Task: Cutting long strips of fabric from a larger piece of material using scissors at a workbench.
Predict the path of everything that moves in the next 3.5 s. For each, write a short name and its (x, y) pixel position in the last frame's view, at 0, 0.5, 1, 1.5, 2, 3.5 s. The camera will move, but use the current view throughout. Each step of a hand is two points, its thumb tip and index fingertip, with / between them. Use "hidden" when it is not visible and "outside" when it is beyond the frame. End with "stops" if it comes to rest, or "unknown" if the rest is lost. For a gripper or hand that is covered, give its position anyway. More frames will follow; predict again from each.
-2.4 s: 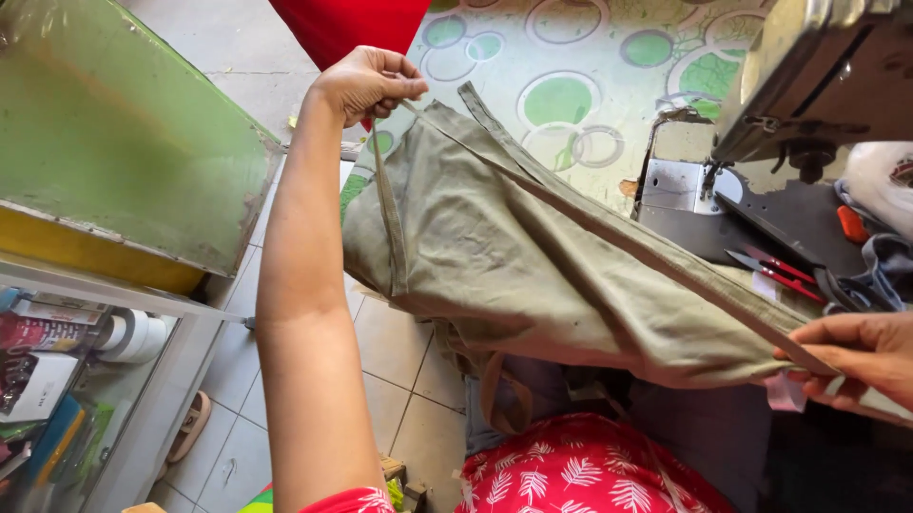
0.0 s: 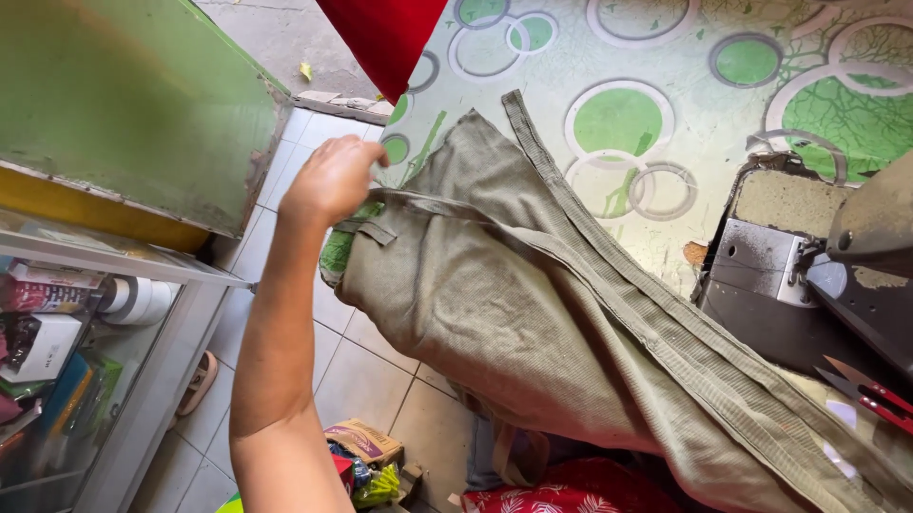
large olive-green fabric piece: (549, 321) (566, 332) (559, 332) (534, 330) (541, 334) (504, 351)
long olive-green fabric strip: (613, 299) (627, 331) (627, 331) (587, 326) (598, 341) hidden
left hand: (372, 171)/(388, 168) (530, 193)/(548, 177) (506, 192)/(505, 193) (461, 221)/(442, 208) (470, 166)/(463, 164) (472, 264)/(454, 205)

